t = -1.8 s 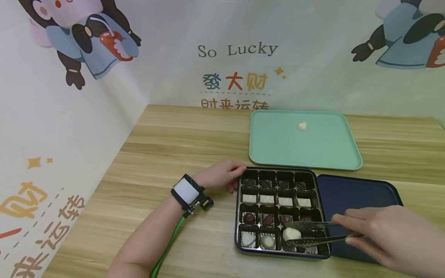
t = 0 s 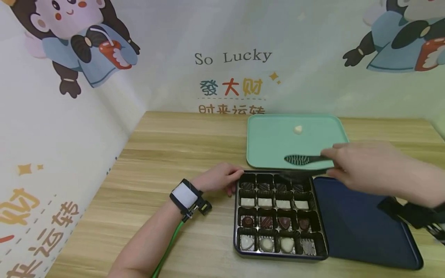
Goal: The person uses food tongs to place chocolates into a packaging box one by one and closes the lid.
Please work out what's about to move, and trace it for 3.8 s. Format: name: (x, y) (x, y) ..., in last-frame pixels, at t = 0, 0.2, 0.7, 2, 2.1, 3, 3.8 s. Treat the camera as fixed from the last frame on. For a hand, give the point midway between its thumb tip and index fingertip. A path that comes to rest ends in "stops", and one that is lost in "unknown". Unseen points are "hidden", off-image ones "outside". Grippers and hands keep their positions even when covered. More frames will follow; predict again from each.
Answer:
metal food tongs: (316, 165) (325, 134) (327, 130) (328, 153) (329, 164) (338, 237) hidden
white heart-shaped chocolate: (298, 129) (298, 129) (298, 129) (298, 154) (298, 166) (313, 243) (310, 246)
right hand: (311, 167) (316, 140) (317, 132) (322, 154) (326, 163) (337, 230) (318, 231)

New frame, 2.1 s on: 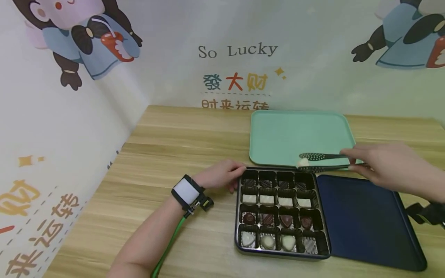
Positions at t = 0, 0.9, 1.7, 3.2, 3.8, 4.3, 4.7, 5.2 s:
metal food tongs: (334, 162) (341, 236) hidden hidden (330, 246) (334, 242) (337, 239) (340, 235)
white heart-shaped chocolate: (302, 164) (315, 242) (313, 245) (314, 244) (315, 244) (314, 245) (318, 243) (317, 242)
right hand: (331, 161) (340, 229) (321, 230) (323, 227) (333, 227) (331, 232) (335, 225) (336, 235)

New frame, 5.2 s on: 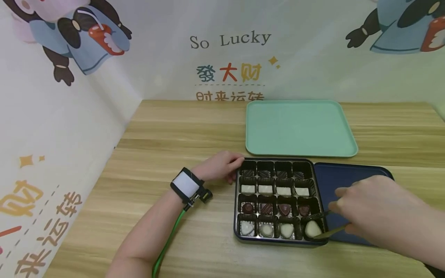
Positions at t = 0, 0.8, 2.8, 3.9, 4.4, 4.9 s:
metal food tongs: (335, 222) (338, 225) (354, 136) stops
navy blue box lid: (358, 197) (358, 197) (358, 197) hidden (343, 189) (312, 188)
left hand: (235, 164) (235, 164) (235, 164) (234, 164) (257, 161) (248, 167)
right hand: (331, 222) (334, 222) (373, 161) unknown

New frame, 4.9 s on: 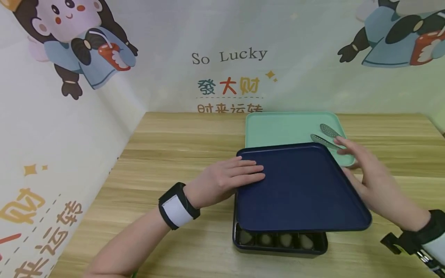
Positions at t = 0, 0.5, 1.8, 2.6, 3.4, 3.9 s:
navy blue box lid: (299, 188) (284, 179) (280, 208) stops
left hand: (246, 174) (241, 164) (236, 183) (239, 210) (236, 178) (242, 168)
right hand: (319, 156) (315, 164) (298, 188) (301, 214) (302, 189) (288, 167)

